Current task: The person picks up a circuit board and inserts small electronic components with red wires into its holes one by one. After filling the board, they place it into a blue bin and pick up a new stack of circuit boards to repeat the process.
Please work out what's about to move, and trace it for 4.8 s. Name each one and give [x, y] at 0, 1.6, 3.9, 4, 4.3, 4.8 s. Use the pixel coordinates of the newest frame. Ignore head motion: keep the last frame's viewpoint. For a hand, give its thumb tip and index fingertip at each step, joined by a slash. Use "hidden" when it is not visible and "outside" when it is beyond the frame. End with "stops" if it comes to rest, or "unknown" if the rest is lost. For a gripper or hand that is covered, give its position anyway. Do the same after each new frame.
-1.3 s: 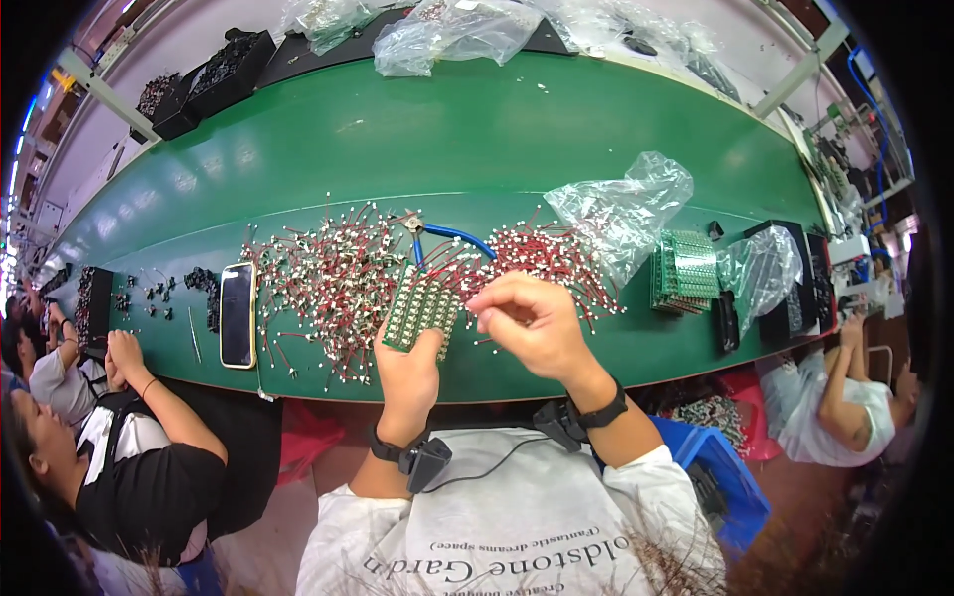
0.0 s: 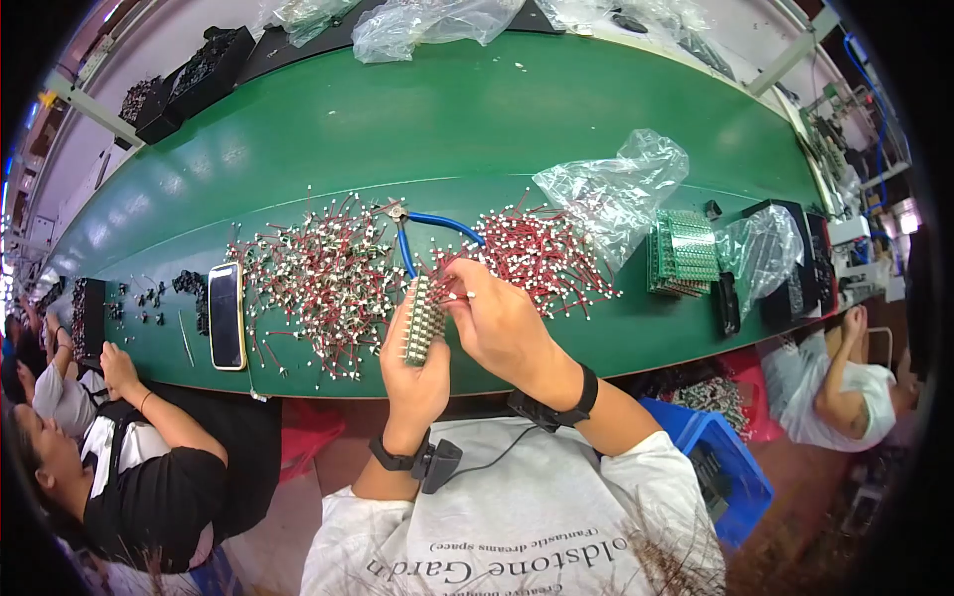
green circuit board: [422, 320] [416, 306] [397, 307] [396, 308] [403, 305] [419, 311]
red wire with white connector: hidden hidden [483, 265] [483, 270] [459, 309] [451, 297]
left hand: [436, 339]/[422, 287] [448, 324]/[428, 281] [422, 327]/[399, 286] [422, 326]/[401, 286] [428, 324]/[410, 289] [442, 328]/[430, 298]
right hand: [452, 300]/[451, 273] [481, 311]/[477, 301] [489, 271]/[482, 256] [488, 276]/[481, 263] [473, 310]/[470, 305] [459, 306]/[460, 298]

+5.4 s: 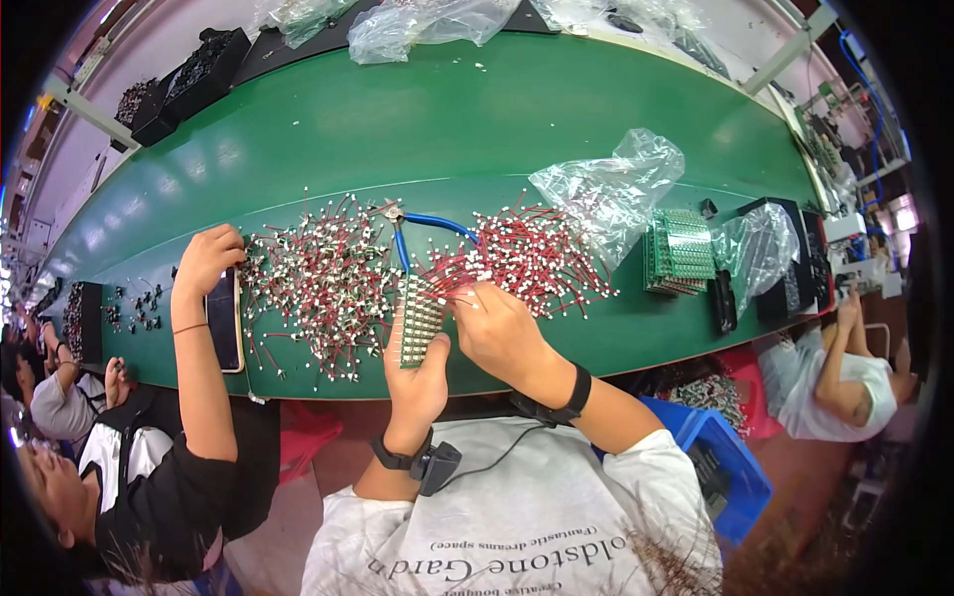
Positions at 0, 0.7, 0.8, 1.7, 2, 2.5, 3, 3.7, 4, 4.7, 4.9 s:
green circuit board: [420, 320] [374, 316] [377, 317] [407, 304] [416, 308] [419, 308] [411, 310] [395, 313] [419, 306] [429, 314] [433, 313]
red wire with white connector: hidden [465, 243] [468, 242] [423, 315] [428, 294] [439, 285] [423, 299] hidden hidden hidden hidden
red wire with white connector: hidden hidden hidden hidden hidden hidden hidden [505, 214] [439, 313] [448, 312] [449, 313]
left hand: [440, 335]/[423, 298] [396, 331]/[380, 300] [400, 331]/[383, 300] [437, 309]/[389, 264] [442, 312]/[398, 264] [437, 313]/[407, 264] [426, 323]/[404, 270] [410, 327]/[371, 271] [439, 327]/[397, 260] [455, 323]/[420, 267] [460, 323]/[434, 272]
right hand: [458, 309]/[458, 302] [472, 241]/[479, 232] [473, 238]/[479, 234] [433, 320]/[430, 312] [433, 311]/[435, 304] [435, 312]/[438, 306] [431, 303]/[435, 299] [504, 224]/[507, 218] [460, 321]/[442, 307] [452, 312]/[456, 297] [453, 313]/[459, 300]

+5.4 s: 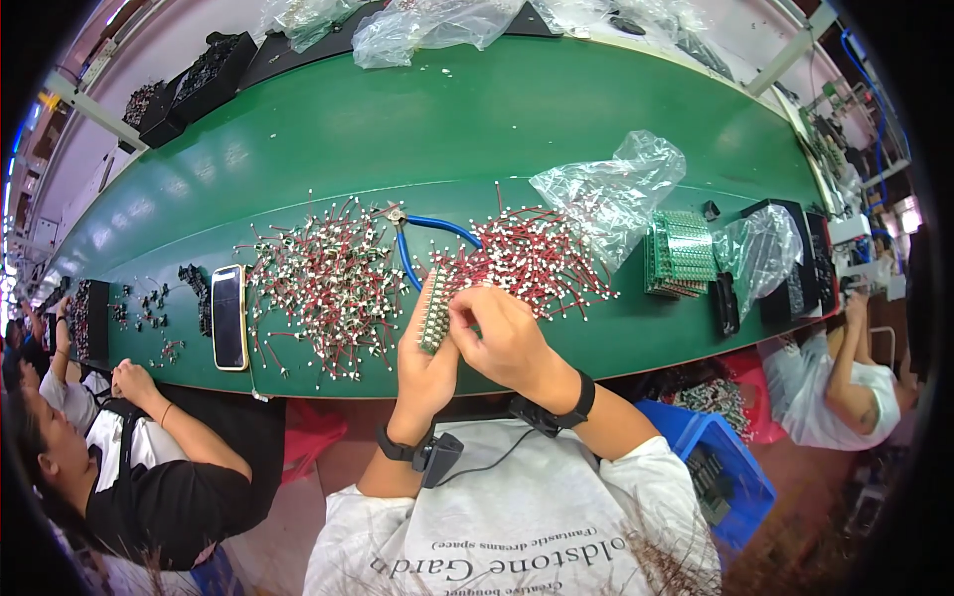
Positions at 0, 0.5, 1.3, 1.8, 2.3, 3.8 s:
green circuit board: [437, 311] [436, 314] [404, 313] [407, 314] [415, 297] [412, 311]
red wire with white connector: [498, 195] [498, 195] [492, 187] [493, 181] [444, 312] [423, 280]
left hand: [456, 324]/[432, 273] [450, 335]/[436, 281] [416, 332]/[393, 286] [419, 331]/[407, 288] [447, 323]/[433, 288] [428, 336]/[417, 284]
right hand: [457, 310]/[460, 301] [456, 312]/[452, 292] [497, 184]/[502, 181] [495, 177]/[497, 169] [460, 310]/[446, 302] [432, 303]/[431, 287]

